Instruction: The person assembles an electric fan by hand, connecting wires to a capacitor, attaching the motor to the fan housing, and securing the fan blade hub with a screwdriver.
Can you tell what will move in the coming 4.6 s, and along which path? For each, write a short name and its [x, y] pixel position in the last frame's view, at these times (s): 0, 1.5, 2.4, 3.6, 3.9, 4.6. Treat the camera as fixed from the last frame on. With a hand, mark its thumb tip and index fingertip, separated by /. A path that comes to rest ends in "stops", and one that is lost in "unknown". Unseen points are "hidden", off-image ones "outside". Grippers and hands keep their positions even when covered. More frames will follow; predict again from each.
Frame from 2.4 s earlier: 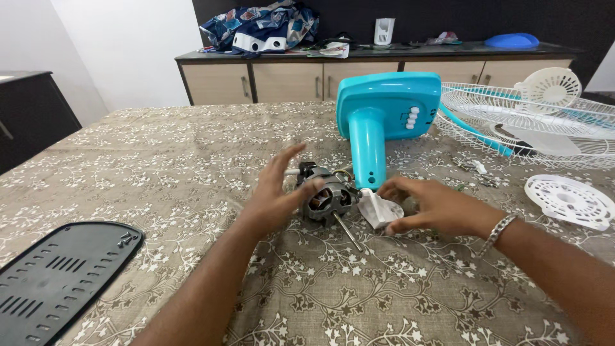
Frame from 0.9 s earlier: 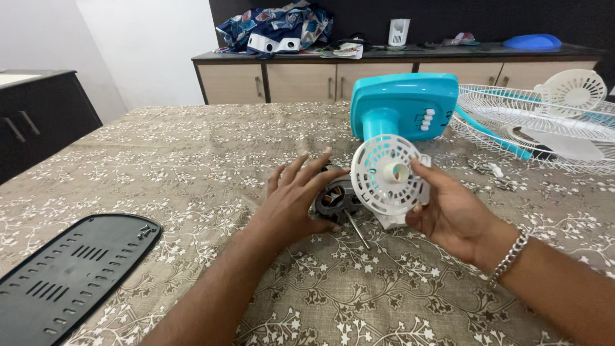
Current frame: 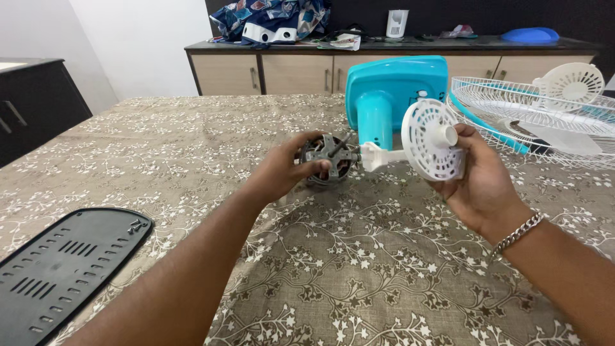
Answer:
grey fan motor with white bracket: [327, 161] [329, 163] [337, 185] [341, 196] [333, 193] [338, 190]
white round slotted motor cover: [433, 139] [390, 173] [404, 194] [463, 221] stops
left hand: [333, 167]/[321, 134] [332, 163]/[321, 137] [342, 209]/[315, 154] [295, 182]/[298, 171] [292, 175]/[297, 169] [293, 178]/[290, 171]
right hand: [461, 132]/[449, 129] [403, 147]/[394, 147] [407, 184]/[406, 172] [379, 190]/[372, 174] [326, 245]/[331, 175] [372, 210]/[378, 234]

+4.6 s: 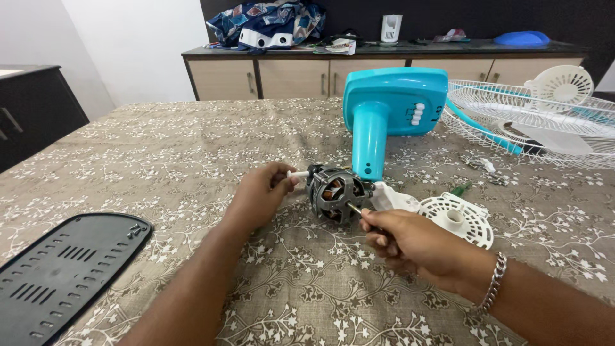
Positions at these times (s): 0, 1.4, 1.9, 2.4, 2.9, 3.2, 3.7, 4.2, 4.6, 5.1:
grey fan motor with white bracket: [336, 195] [329, 192] [331, 184] [331, 186] [321, 166] [320, 166] [309, 185] [327, 178] [320, 172] [314, 173]
white round slotted motor cover: [455, 220] [455, 220] [455, 220] [455, 220] [450, 225] [445, 208] [339, 155] [323, 174] [319, 165] [308, 153]
left hand: [292, 183]/[290, 176] [287, 176]/[291, 191] [300, 186]/[294, 175] [327, 221]/[320, 158] [329, 196]/[309, 141] [335, 197]/[308, 142] [337, 207]/[309, 157] [331, 202]/[300, 151] [336, 197]/[280, 137] [340, 170]/[279, 158]
right hand: [369, 215]/[376, 237] [358, 203]/[357, 221] [368, 181]/[374, 197] [357, 173]/[360, 205] [450, 257]/[438, 190] [437, 237]/[441, 197] [336, 213]/[350, 134] [323, 216]/[339, 138] [358, 192]/[375, 196] [333, 220]/[344, 164]

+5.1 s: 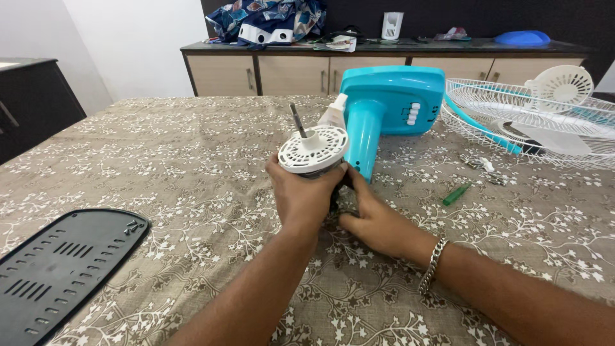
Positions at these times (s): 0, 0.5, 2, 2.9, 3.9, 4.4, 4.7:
grey fan motor with white bracket: [317, 170] [339, 173] [392, 141] [356, 168] [360, 174] [362, 176] [356, 178]
white round slotted motor cover: [313, 149] [345, 148] [401, 111] [353, 140] [355, 147] [359, 150] [354, 165]
turquoise fan base: [387, 107] [387, 107] [249, 109] [168, 165] [176, 154] [193, 156] [190, 157]
left hand: [344, 167]/[281, 155] [352, 186]/[308, 147] [291, 123]/[296, 128] [266, 192]/[271, 203] [273, 177]/[280, 134] [266, 190]/[282, 141] [309, 174]/[283, 105]
right hand: [335, 218]/[347, 161] [324, 183]/[360, 149] [410, 149]/[375, 147] [365, 186]/[363, 143] [359, 189]/[372, 137] [364, 190]/[374, 141] [361, 207]/[354, 157]

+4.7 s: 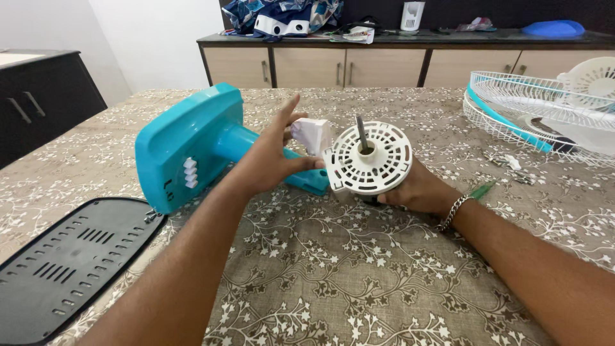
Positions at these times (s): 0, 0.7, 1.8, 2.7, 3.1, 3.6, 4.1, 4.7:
grey fan motor with white bracket: [368, 171] [363, 177] [374, 175] [379, 178] [377, 177] [375, 180] [383, 176] [378, 175]
white round slotted motor cover: [369, 157] [365, 192] [372, 193] [386, 179] [389, 153] [380, 155] [386, 169] [378, 168]
left hand: [320, 167]/[295, 96] [319, 186]/[309, 156] [323, 191]/[311, 170] [328, 173]/[324, 163] [328, 137]/[317, 130] [322, 136]/[310, 131] [392, 201]/[394, 129] [384, 183]/[375, 148]
right hand: [373, 200]/[366, 150] [372, 194]/[366, 152] [396, 198]/[391, 182] [415, 177]/[404, 179] [417, 145]/[416, 135] [375, 207]/[377, 162] [371, 194]/[376, 163] [369, 197]/[378, 162]

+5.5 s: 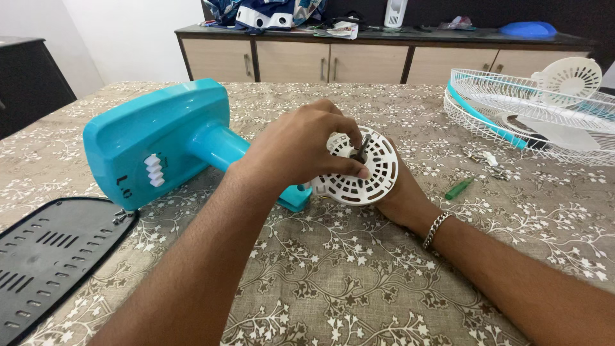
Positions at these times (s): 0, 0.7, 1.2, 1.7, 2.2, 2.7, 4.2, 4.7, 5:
left hand: [367, 181]/[356, 149] [363, 185]/[356, 142] [364, 183]/[346, 108] [364, 177]/[354, 122] [363, 177]/[356, 147] [359, 177]/[352, 146] [366, 173]/[354, 141] [361, 187]/[344, 125] [363, 183]/[342, 123]

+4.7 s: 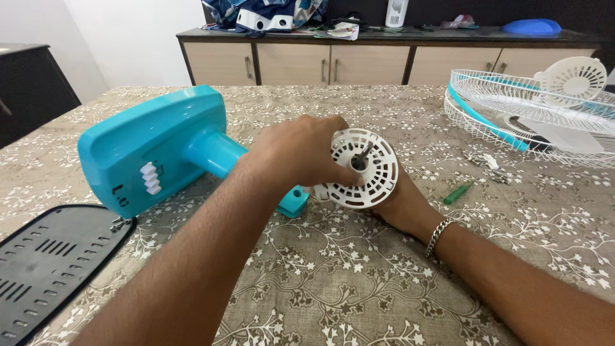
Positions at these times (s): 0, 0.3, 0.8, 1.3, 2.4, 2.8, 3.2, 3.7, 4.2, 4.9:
small metal screw: hidden hidden hidden hidden hidden hidden [497, 179] [504, 176] [467, 163] [370, 170]
right hand: [351, 202]/[366, 152] [355, 202]/[369, 156] [352, 202]/[366, 153] [351, 205]/[367, 150] [478, 151]/[479, 149] [506, 178]/[507, 170] [505, 182]/[510, 178] [508, 177]/[519, 170] [469, 163]/[470, 166] [375, 177]/[374, 164]

